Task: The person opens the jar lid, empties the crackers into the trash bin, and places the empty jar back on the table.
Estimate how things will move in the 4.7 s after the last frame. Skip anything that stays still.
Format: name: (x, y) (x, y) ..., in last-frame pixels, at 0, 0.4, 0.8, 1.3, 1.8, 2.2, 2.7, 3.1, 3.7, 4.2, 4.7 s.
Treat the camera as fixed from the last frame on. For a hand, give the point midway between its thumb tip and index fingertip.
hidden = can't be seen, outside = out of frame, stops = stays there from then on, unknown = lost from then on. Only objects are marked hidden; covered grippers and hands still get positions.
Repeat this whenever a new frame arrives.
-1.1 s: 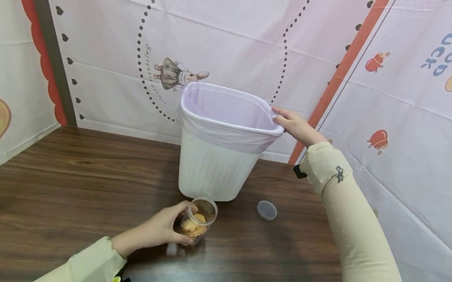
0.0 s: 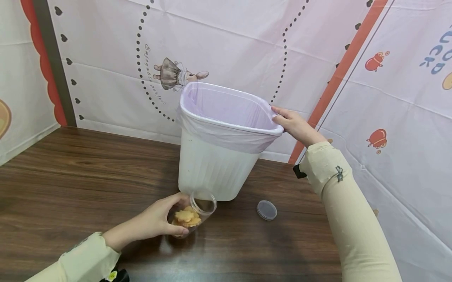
clear plastic jar: (192, 214) (189, 205) (186, 200) (183, 195) (179, 188) (177, 184) (171, 180) (169, 177) (161, 169) (158, 165) (155, 157)
bunch of golden crackers: (187, 218) (183, 210) (180, 205) (178, 200) (174, 195) (172, 191) (168, 186) (165, 182) (156, 175) (153, 171) (150, 163)
left hand: (187, 220) (183, 212) (179, 207) (176, 202) (172, 196) (170, 190) (166, 185) (164, 182) (156, 174) (152, 169) (148, 162)

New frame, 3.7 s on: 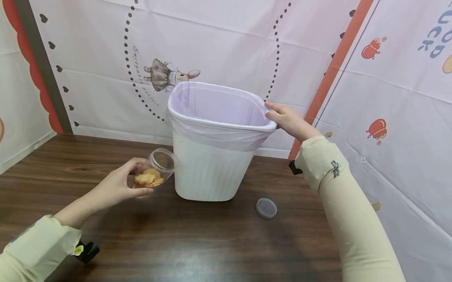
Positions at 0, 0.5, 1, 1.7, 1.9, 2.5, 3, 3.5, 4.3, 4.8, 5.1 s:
clear plastic jar: (153, 172) (150, 168) (146, 161) (139, 146) (138, 141) (135, 128) (137, 113) (142, 105) (151, 92) (155, 87) (157, 85)
bunch of golden crackers: (148, 179) (145, 174) (141, 167) (134, 152) (132, 147) (131, 134) (131, 121) (134, 114) (141, 102) (145, 95) (147, 93)
left hand: (148, 177) (144, 173) (139, 166) (131, 150) (130, 145) (130, 128) (131, 114) (135, 107) (145, 94) (149, 87) (150, 87)

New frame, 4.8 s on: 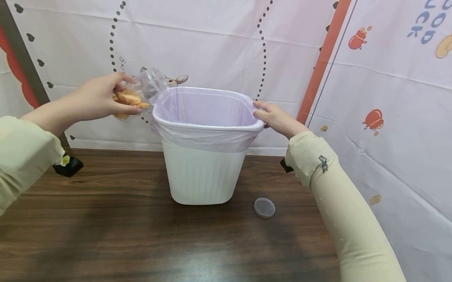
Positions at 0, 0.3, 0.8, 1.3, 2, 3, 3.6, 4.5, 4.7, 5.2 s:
clear plastic jar: (140, 92) (141, 91) (142, 90) (144, 88) (150, 86) (157, 90) (161, 93) stops
bunch of golden crackers: (130, 101) (132, 99) (134, 95) (134, 93) (146, 91) (155, 94) (164, 97) hidden hidden hidden
left hand: (134, 94) (134, 93) (134, 92) (134, 89) (139, 84) (146, 86) (149, 86) (151, 79) (150, 83) (150, 92)

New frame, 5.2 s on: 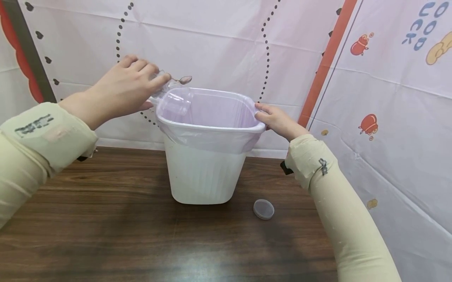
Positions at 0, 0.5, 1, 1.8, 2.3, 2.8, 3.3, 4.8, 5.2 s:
clear plastic jar: (168, 96) (166, 94) (164, 90) (156, 88) (152, 87) (149, 89) (147, 92) (139, 114) (138, 119)
left hand: (156, 92) (155, 90) (153, 87) (148, 87) (142, 88) (141, 90) (138, 93) (135, 114) (134, 119)

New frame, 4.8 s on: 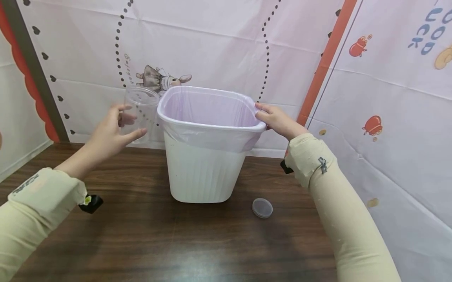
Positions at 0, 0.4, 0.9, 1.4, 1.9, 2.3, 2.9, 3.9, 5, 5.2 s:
clear plastic jar: (139, 115) (138, 120) (136, 132) (139, 149) (142, 161) (147, 168) (153, 178) (173, 198) (189, 217) (189, 218)
left hand: (135, 116) (134, 121) (132, 134) (137, 152) (139, 166) (144, 173) (151, 183) (170, 202) (185, 219) (185, 220)

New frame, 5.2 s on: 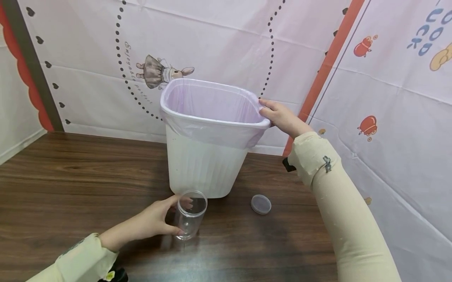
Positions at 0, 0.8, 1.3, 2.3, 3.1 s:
left hand: (186, 217) (175, 215) (165, 224) stops

